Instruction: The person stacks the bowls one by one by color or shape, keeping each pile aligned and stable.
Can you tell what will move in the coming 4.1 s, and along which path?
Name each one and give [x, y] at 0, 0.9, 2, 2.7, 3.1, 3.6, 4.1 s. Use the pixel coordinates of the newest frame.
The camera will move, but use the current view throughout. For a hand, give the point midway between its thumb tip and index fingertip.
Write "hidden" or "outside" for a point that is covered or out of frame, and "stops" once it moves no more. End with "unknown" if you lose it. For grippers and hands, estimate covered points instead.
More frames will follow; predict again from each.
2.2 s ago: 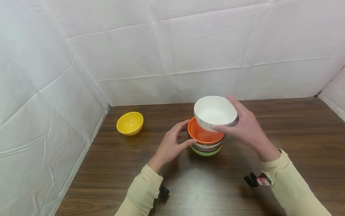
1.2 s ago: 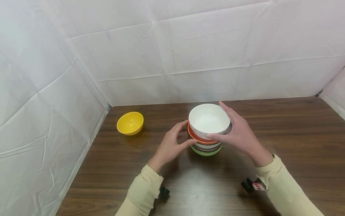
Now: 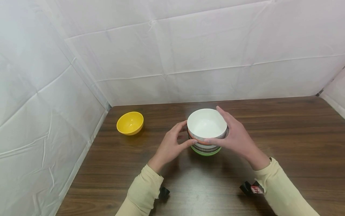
left hand: [194, 130] [194, 130] [188, 128] [184, 125] [181, 123] [173, 119] [159, 116]

